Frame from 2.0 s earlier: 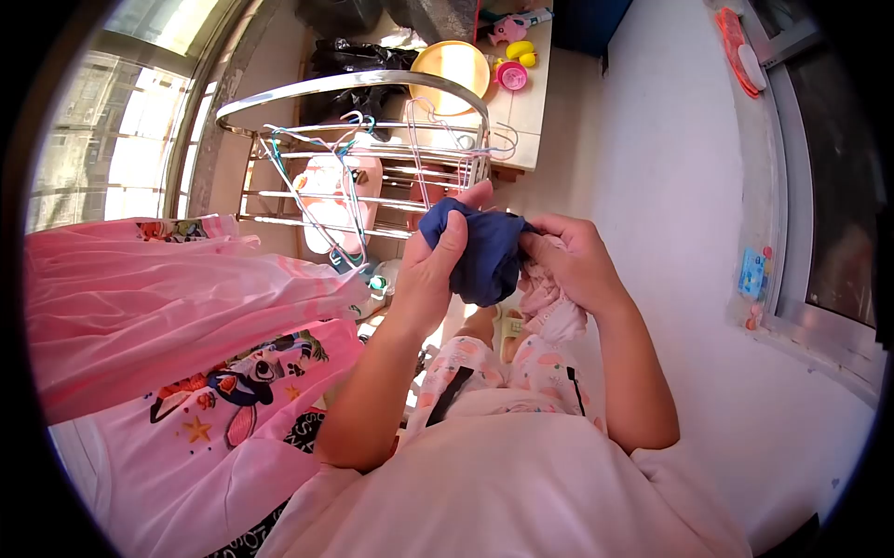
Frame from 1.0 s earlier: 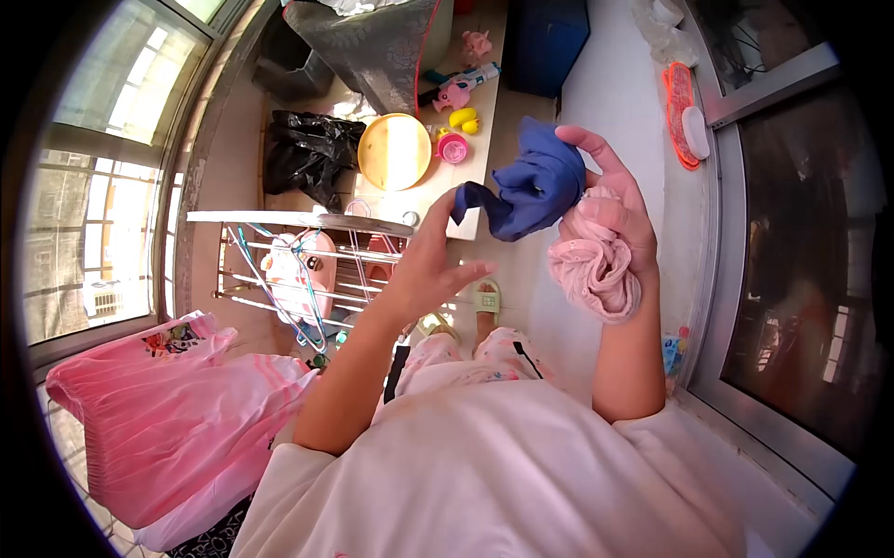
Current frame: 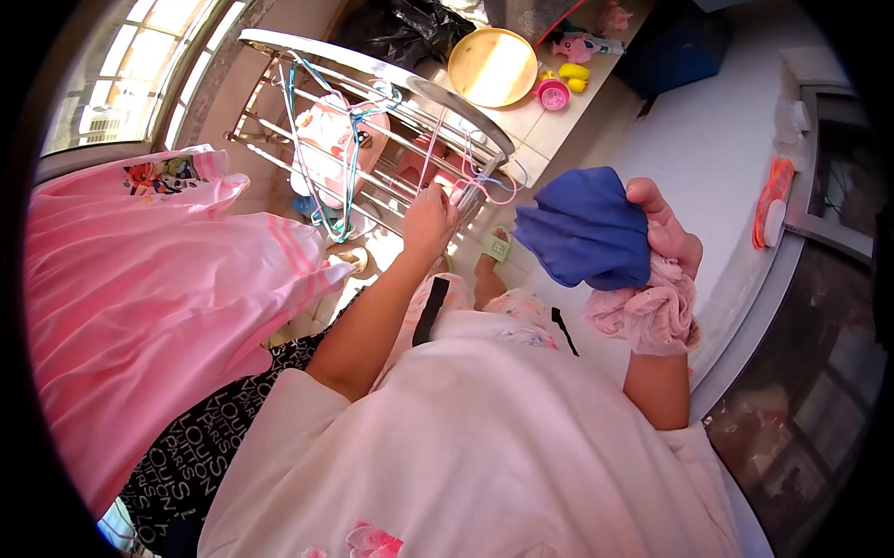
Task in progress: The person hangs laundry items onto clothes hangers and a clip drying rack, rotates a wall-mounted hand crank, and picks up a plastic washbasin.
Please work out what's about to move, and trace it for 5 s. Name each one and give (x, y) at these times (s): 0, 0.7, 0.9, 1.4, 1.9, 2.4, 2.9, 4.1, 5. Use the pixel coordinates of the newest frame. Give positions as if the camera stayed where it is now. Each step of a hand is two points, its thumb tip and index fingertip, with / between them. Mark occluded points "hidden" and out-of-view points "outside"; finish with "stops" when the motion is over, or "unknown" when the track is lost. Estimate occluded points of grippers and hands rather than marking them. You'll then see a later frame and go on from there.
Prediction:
navy blue underwear: (587, 230) (572, 297) (718, 339) (781, 289) (786, 265) (708, 343) (703, 302) (654, 181) (572, 188)
pale pink underwear: (643, 307) (646, 373) (730, 423) (766, 351) (771, 322) (789, 327) (801, 333) (723, 333) (741, 419)
thin pink wire hanger: (454, 165) (420, 182) (761, 167) (831, 274) (808, 267) (844, 252) (852, 262) (752, 231) (765, 377)
left hand: (451, 205)/(443, 201) (499, 291)/(497, 275) (603, 247)/(607, 224) (789, 291)/(808, 227) (851, 172)/(820, 147) (691, 422)/(626, 196) (658, 259)/(654, 234) outside/(580, 4) outside
right hand: (674, 241)/(626, 183) (598, 351)/(561, 263) (725, 398)/(739, 245) (846, 252)/(809, 254) (836, 233)/(806, 188) (859, 239)/(830, 199) (867, 256)/(846, 213) (717, 265)/(723, 248) (796, 344)/(778, 272)

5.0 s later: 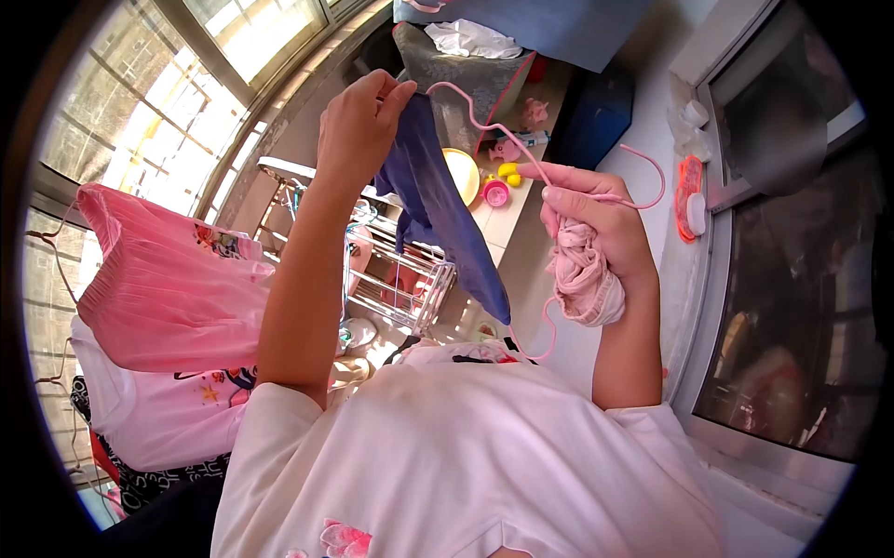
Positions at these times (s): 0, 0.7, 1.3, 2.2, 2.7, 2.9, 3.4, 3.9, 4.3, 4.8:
navy blue underwear: (436, 202) (466, 229) (483, 172) (485, 162) (480, 195) (465, 215) (437, 189) (421, 183) (411, 121) (376, 214)
pale pink underwear: (584, 272) (572, 242) (572, 219) (559, 186) (586, 192) (599, 198) (595, 211) (582, 192) (524, 160) (434, 141)
thin pink wire hanger: (520, 209) (528, 179) (525, 176) (525, 141) (526, 122) (506, 124) (495, 146) (473, 129) (457, 110) (340, 106)
left hand: (417, 92)/(402, 96) (502, 164)/(501, 167) (475, 201)/(474, 173) (514, 250)/(517, 214) (437, 148)/(422, 130) (438, 160)/(427, 119) (386, 95)/(375, 80) (353, 71)/(360, 82) (418, 194)/(428, 177) (352, 196)/(355, 156)
right hand: (549, 194)/(524, 177) (541, 154)/(528, 142) (535, 135)/(520, 129) (526, 103)/(524, 112) (528, 87)/(513, 75) (529, 89)/(504, 81) (518, 115)/(491, 109) (501, 120)/(468, 106) (451, 56)/(433, 56) (298, 93)/(318, 99)

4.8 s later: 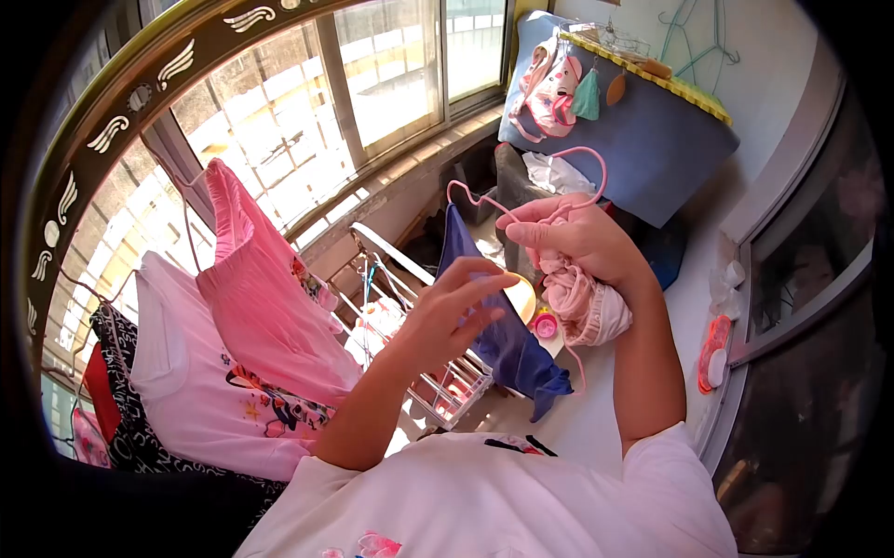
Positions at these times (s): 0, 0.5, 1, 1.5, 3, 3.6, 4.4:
navy blue underwear: (500, 328) (464, 309) (353, 195) (298, 182) (400, 227) stops
pale pink underwear: (584, 300) (547, 248) (398, 183) (348, 128) (345, 466) hidden hidden
thin pink wire hanger: (528, 251) (475, 213) (341, 142) (305, 109) hidden hidden hidden
pink cartoon-print pants: (268, 300) (268, 300) (268, 300) (268, 300) (282, 376) (316, 331) (316, 331)
light pink fox-print T-shirt: (217, 391) (217, 391) (217, 391) (217, 391) (217, 391) (244, 416) (260, 425)
left hand: (499, 312)/(513, 285) (423, 239)/(422, 212) (409, 290)/(356, 206) (353, 217)/(328, 176) (347, 452)/(327, 446) (293, 438)/(306, 450) (307, 440)/(317, 454)
right hand: (508, 231)/(506, 234) (448, 182)/(440, 201) (320, 121)/(307, 124) (290, 83)/(296, 108) (335, 439)/(325, 454) (316, 438)/(326, 444) (330, 436)/(341, 442)

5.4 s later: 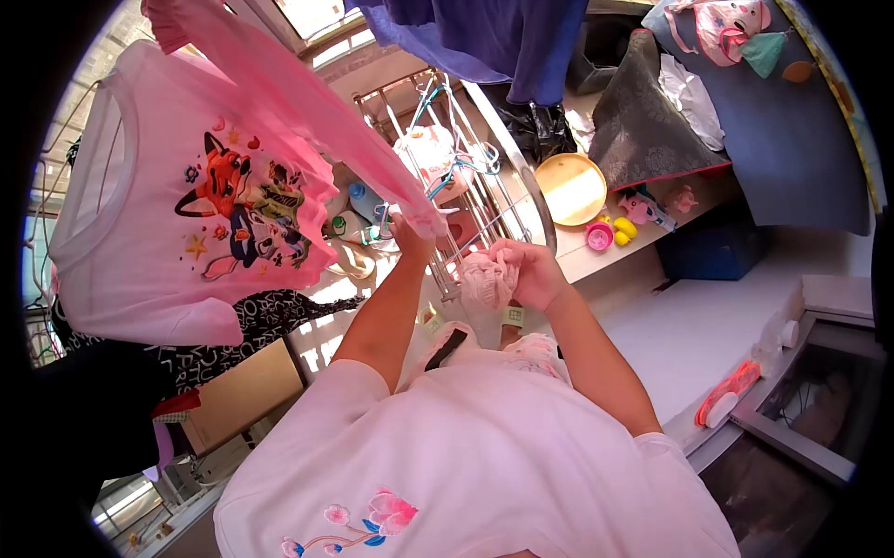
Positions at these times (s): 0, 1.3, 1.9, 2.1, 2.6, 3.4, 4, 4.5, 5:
pale pink underwear: (486, 282) (459, 284) (453, 299) (498, 261) (725, 248) (786, 188) (739, 163) (783, 242) (751, 210)
pale pink plastic hanger: hidden (417, 168) (516, 201) (601, 216) (793, 242) (775, 246) (756, 238) (799, 241) (799, 239)
pink cartoon-print pants: (307, 112) (252, 121) (288, 141) (305, 133) (243, 122) stops
left hand: (434, 218)/(421, 210) (391, 228)/(395, 218) (406, 293)/(409, 273) (356, 249)/(378, 238) (659, 267)/(663, 215) (778, 201)/(797, 123) (767, 138)/(763, 100) (779, 243)/(775, 191) (819, 134)/(810, 123)
right hand: (507, 251)/(495, 254) (435, 239)/(440, 228) (424, 247)/(426, 230) (545, 198)/(538, 208) (777, 199)/(741, 210) (777, 278)/(792, 246) (772, 225)/(761, 224) (830, 165)/(815, 140) (827, 203)/(814, 178)

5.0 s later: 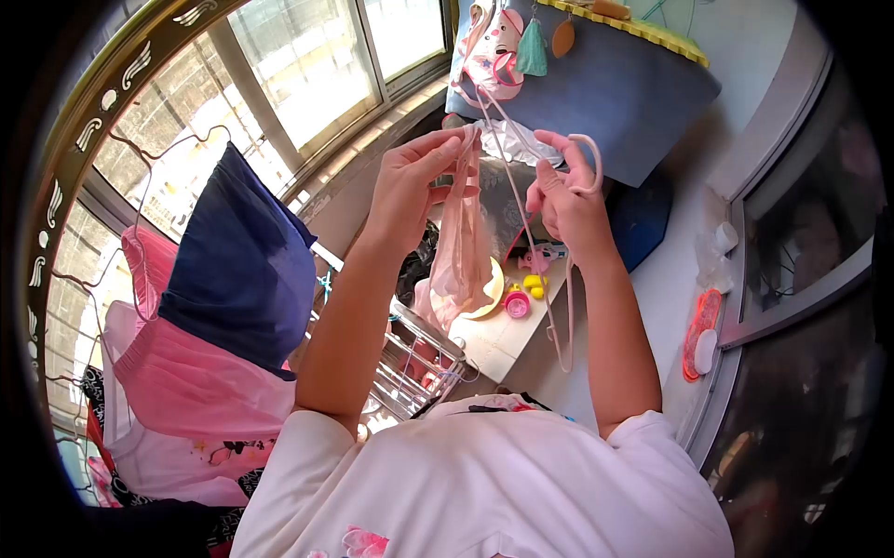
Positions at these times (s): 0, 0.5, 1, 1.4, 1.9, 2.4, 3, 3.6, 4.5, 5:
pale pink underwear: (458, 244) (431, 204) (457, 248) (463, 204) (507, 212) (473, 216) (473, 234) (447, 227) (295, 208) (362, 238)
pale pink plastic hanger: (542, 209) (545, 216) (549, 205) (598, 183) (594, 195) (565, 198) (528, 218) (466, 181) (318, 102) (372, 137)
left hand: (463, 140)/(473, 129) (429, 151)/(415, 101) (431, 222)/(395, 199) (449, 293)/(447, 292) (437, 291)/(435, 224) (419, 280)/(416, 235) (405, 277)/(403, 236) (536, 313)/(513, 258) (323, 177)/(313, 137) (390, 318)/(388, 298)
right hand: (534, 162)/(527, 151) (603, 221)/(591, 223) (598, 202)/(581, 195) (659, 148)/(641, 135) (630, 148)/(625, 151) (612, 149)/(607, 152) (560, 154)/(559, 159) (411, 130)/(404, 111) (291, 73)/(279, 66) (306, 170)/(283, 152)

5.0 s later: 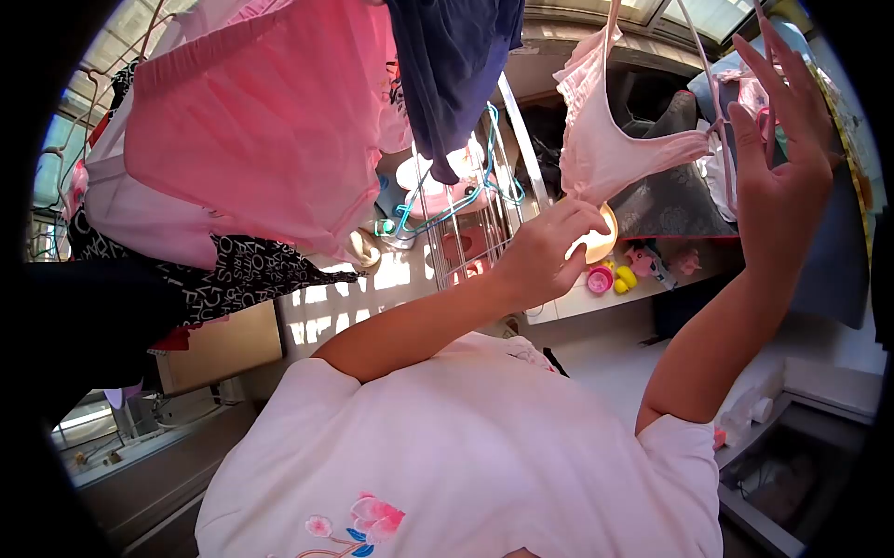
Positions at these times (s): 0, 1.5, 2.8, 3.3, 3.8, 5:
pale pink underwear: (608, 139) (598, 158) hidden hidden hidden hidden
pale pink plastic hanger: (726, 91) (710, 1) hidden hidden hidden hidden
blue wire hanger: (461, 188) (389, 257) (181, 406) (117, 370) (98, 357) (97, 359)
small beige garment: hidden hidden hidden (106, 390) (117, 369) (122, 354)
left hand: (579, 247)/(601, 231) (366, 315)/(368, 316) (205, 430)/(195, 428) (136, 403)/(132, 403) (117, 365)/(115, 358) (131, 355)/(129, 351)
right hand: (741, 80)/(739, 34) (408, 179)/(401, 201) (178, 404)/(172, 401) (118, 371)/(112, 364) (91, 360)/(89, 351) (95, 361)/(92, 355)

